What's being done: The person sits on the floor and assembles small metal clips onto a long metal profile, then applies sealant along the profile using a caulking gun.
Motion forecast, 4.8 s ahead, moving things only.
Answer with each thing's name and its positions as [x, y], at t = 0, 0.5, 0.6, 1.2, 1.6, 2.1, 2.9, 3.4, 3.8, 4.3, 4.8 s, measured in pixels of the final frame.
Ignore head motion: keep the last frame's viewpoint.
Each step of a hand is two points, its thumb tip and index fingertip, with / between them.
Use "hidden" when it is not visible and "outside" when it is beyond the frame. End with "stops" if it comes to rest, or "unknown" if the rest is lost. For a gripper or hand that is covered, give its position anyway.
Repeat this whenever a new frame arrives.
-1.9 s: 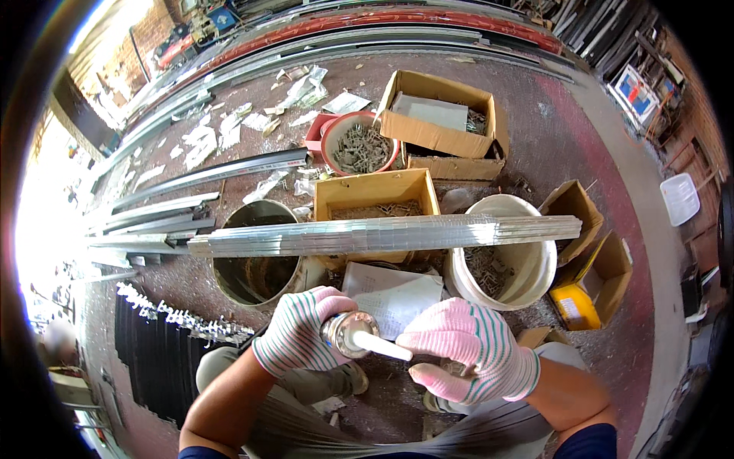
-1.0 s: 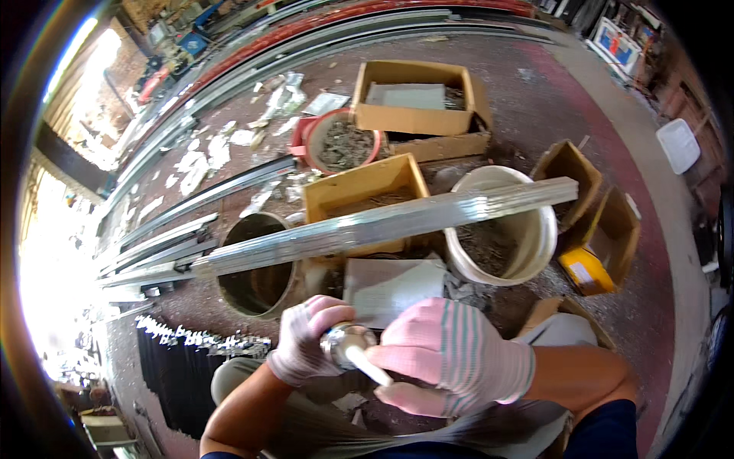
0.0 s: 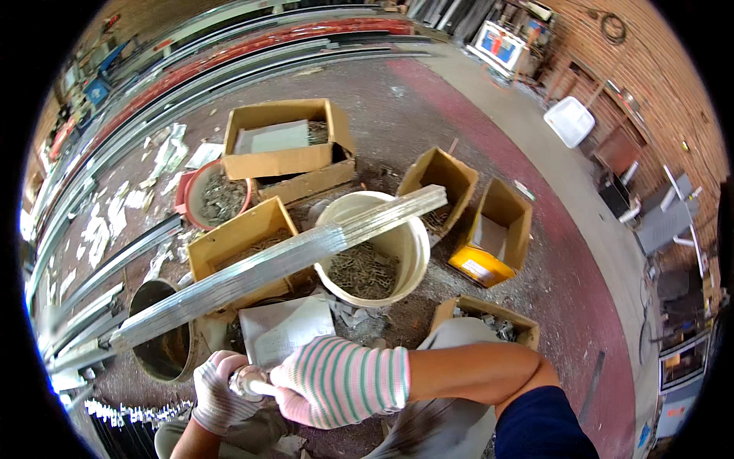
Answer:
caulking gun with sealant cartridge: [243, 383] [256, 382] [255, 385] [250, 381] [248, 382] [252, 375] [254, 391] [252, 394] [258, 393] [256, 386] [262, 381]
left hand: [267, 385]/[246, 364] [279, 385]/[265, 363] [279, 388]/[263, 364] [274, 390]/[256, 361] [275, 388]/[255, 361] [274, 383]/[261, 361] [264, 410]/[266, 378] [263, 414]/[267, 374] [264, 413]/[267, 376] [264, 406]/[268, 373] [267, 404]/[267, 372]
right hand: [288, 402]/[301, 395] [318, 396]/[324, 391] [319, 395]/[327, 391] [299, 384]/[308, 386] [297, 385]/[291, 378] [302, 378]/[291, 365] [306, 387]/[307, 381] [301, 390]/[301, 384] [312, 388]/[315, 384] [307, 372]/[311, 370] [306, 324]/[314, 327]

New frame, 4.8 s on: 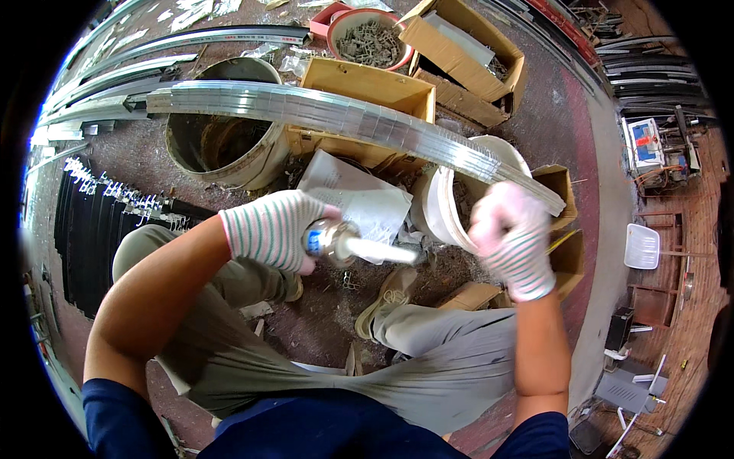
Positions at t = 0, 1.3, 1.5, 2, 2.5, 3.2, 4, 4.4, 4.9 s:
caulking gun with sealant cartridge: [323, 240] [351, 245] [356, 244] [363, 252] [313, 179] [300, 132] hidden hidden outside
left hand: [311, 268]/[335, 233] [339, 278]/[368, 247] [343, 281]/[372, 248] [357, 289]/[388, 255] [361, 247]/[357, 185] [328, 145]/[315, 129] unknown
right hand: [474, 226]/[480, 235] [417, 275]/[424, 239] [420, 276]/[432, 239] [441, 272]/[449, 238] [470, 181]/[461, 150] [365, 234]/[356, 224] [491, 332]/[474, 316] [432, 237]/[411, 232] [246, 75]/[229, 122]

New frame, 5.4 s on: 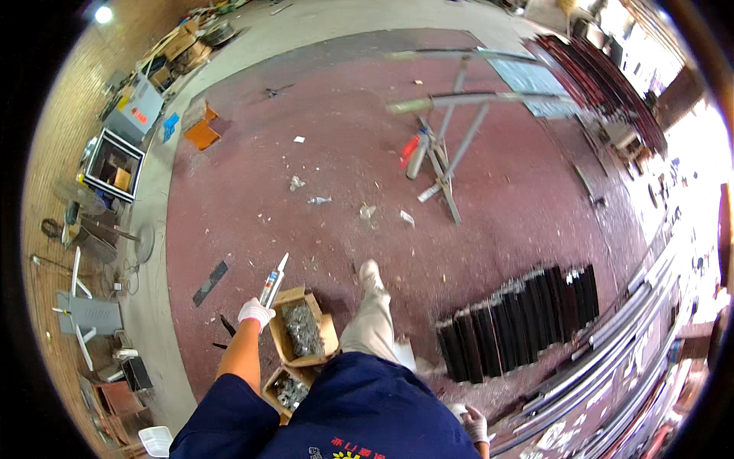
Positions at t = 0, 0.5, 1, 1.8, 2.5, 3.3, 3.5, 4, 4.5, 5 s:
caulking gun with sealant cartridge: [267, 293] [268, 242] [231, 232] [153, 182] [120, 141] [104, 130] [97, 127] [90, 142] [82, 149] [81, 175]
left hand: [274, 312]/[259, 305] [271, 261]/[260, 260] [236, 232]/[244, 244] [161, 175]/[157, 182] [122, 138]/[121, 142] [106, 127]/[108, 127] [97, 123]/[100, 124] [94, 140]/[95, 142] [84, 146]/[85, 151] [80, 172]/[83, 175]
right hand: [465, 414]/[464, 407] [445, 247]/[439, 244] [354, 169]/[358, 175] [236, 117]/[241, 120] [145, 119]/[145, 122] [102, 127]/[102, 130] [96, 127]/[97, 130] [88, 138]/[88, 141] [79, 149]/[80, 151] [77, 181]/[78, 181]

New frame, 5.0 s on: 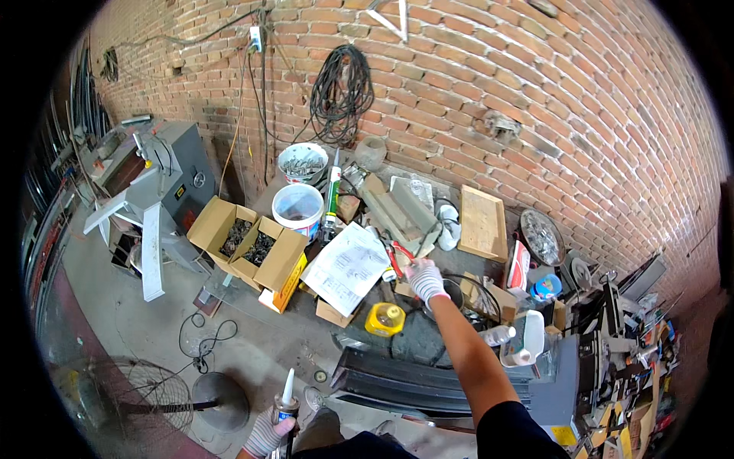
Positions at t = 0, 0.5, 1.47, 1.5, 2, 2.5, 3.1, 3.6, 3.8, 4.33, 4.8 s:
caulking gun with sealant cartridge: [283, 418] [240, 410] outside outside outside outside outside outside outside outside outside
red-handled snips: [396, 255] [394, 255] [394, 428] [397, 436] [384, 453] outside outside outside outside stops
left hand: [290, 423]/[290, 416] [246, 416]/[246, 410] outside outside outside outside outside outside outside outside outside
right hand: [399, 269]/[408, 266] [397, 252]/[408, 253] [415, 430]/[405, 435] [419, 438]/[408, 442] outside outside/[390, 456] outside outside outside outside outside

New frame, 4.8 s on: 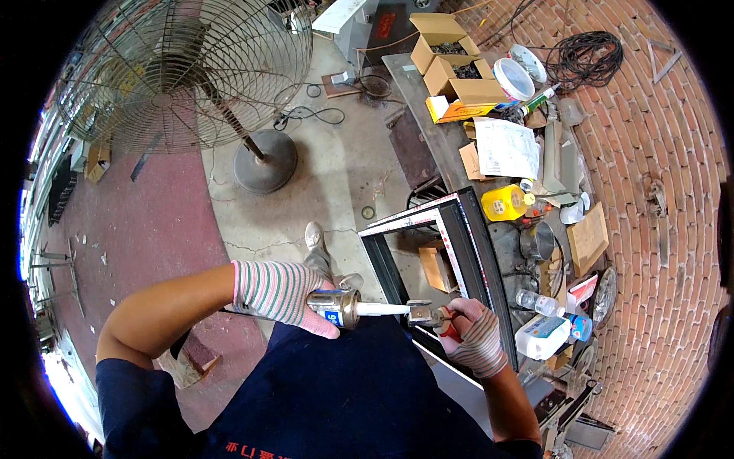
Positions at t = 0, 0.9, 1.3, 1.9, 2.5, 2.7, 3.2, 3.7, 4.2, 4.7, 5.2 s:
caulking gun with sealant cartridge: [318, 308] [307, 316] [306, 299] [333, 252] [326, 251] [323, 255] [326, 262] [324, 283] [328, 308] [332, 287] [310, 283]
red-handled snips: [437, 318] [448, 297] [434, 301] [422, 274] [398, 258] [395, 266] [403, 275] [488, 269] [514, 300] [513, 267] [511, 249]
left hand: [334, 341]/[331, 313] [319, 345]/[322, 331] [315, 336]/[333, 305] [350, 300]/[381, 226] [347, 258]/[365, 249] [354, 255]/[366, 253] [351, 257]/[361, 248] [323, 323]/[347, 285] [329, 344]/[360, 314] [328, 323]/[345, 299] [318, 311]/[322, 284]
right hand: [441, 331]/[451, 323] [440, 314]/[446, 303] [435, 322]/[423, 327] [425, 288]/[399, 315] [380, 272]/[365, 294] [371, 273]/[360, 299] [379, 265]/[361, 285] [404, 303]/[389, 298] [385, 335]/[383, 308] [439, 283]/[442, 278] [500, 252]/[507, 246]

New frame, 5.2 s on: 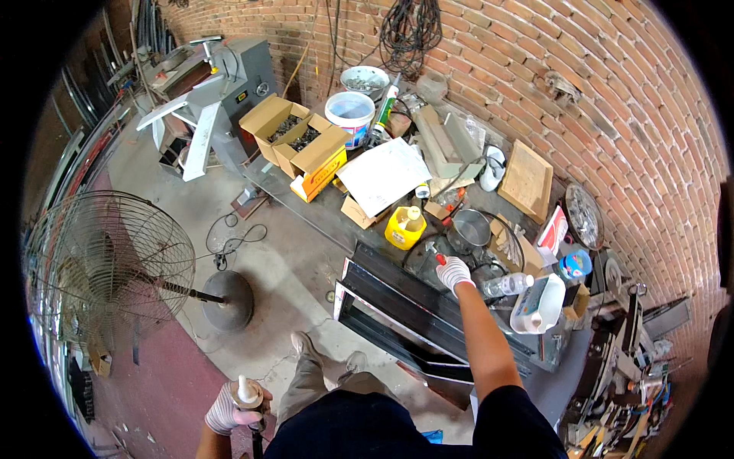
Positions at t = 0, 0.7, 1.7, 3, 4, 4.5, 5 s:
caulking gun with sealant cartridge: [249, 402] outside hidden hidden hidden hidden hidden
red-handled snips: [438, 258] [408, 299] hidden hidden hidden hidden hidden
left hand: [260, 420]/[264, 398] outside/[168, 451] unknown
right hand: [436, 265]/[442, 254] [296, 364]/[293, 355] outside unknown

